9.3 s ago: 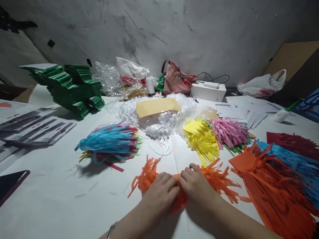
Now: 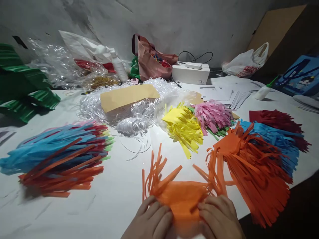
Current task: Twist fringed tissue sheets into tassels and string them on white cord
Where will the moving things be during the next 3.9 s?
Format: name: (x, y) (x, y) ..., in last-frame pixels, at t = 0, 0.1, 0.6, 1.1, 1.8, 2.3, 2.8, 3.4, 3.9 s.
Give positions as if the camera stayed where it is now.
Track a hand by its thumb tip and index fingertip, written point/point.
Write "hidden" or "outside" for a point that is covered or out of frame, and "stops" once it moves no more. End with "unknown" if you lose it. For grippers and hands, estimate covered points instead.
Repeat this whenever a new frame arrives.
orange fringed tissue sheet: (183, 200) (185, 198) (184, 197) (177, 196) (183, 198) (184, 198) (182, 202) (184, 205) (180, 205)
left hand: (169, 218)/(174, 221) (166, 211)/(172, 217) (159, 192)/(169, 193) (154, 177)/(163, 171) (169, 201)/(173, 206) (167, 185)/(168, 196) (178, 203)/(179, 205) (167, 202)/(169, 209) (172, 205)/(178, 209)
right hand: (204, 218)/(198, 214) (204, 206)/(201, 211) (203, 183)/(201, 190) (198, 203)/(188, 201) (206, 203)/(199, 205) (204, 186)/(199, 187) (189, 204)/(187, 209) (206, 196)/(203, 205) (191, 205)/(188, 215)

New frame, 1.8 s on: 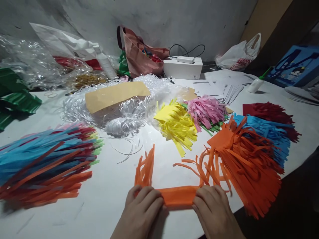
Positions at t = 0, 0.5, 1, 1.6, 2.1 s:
orange fringed tissue sheet: (178, 196) (179, 193) (176, 201) (178, 203) (174, 205)
left hand: (162, 203)/(166, 207) (160, 186)/(161, 197) (170, 204)/(172, 206) (159, 204)/(162, 211) (165, 207)/(171, 211)
right hand: (200, 201)/(193, 204) (197, 185)/(193, 185) (182, 204)/(181, 209) (199, 194)/(197, 203) (184, 205)/(181, 215)

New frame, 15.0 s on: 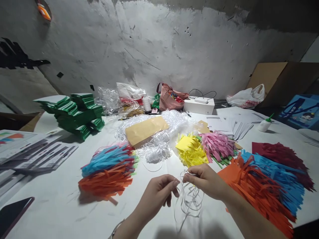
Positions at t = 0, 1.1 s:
length of white cord: (188, 195) (174, 181)
left hand: (179, 181)/(179, 188) (130, 176)/(133, 174)
right hand: (183, 177)/(191, 187) (194, 179)/(211, 181)

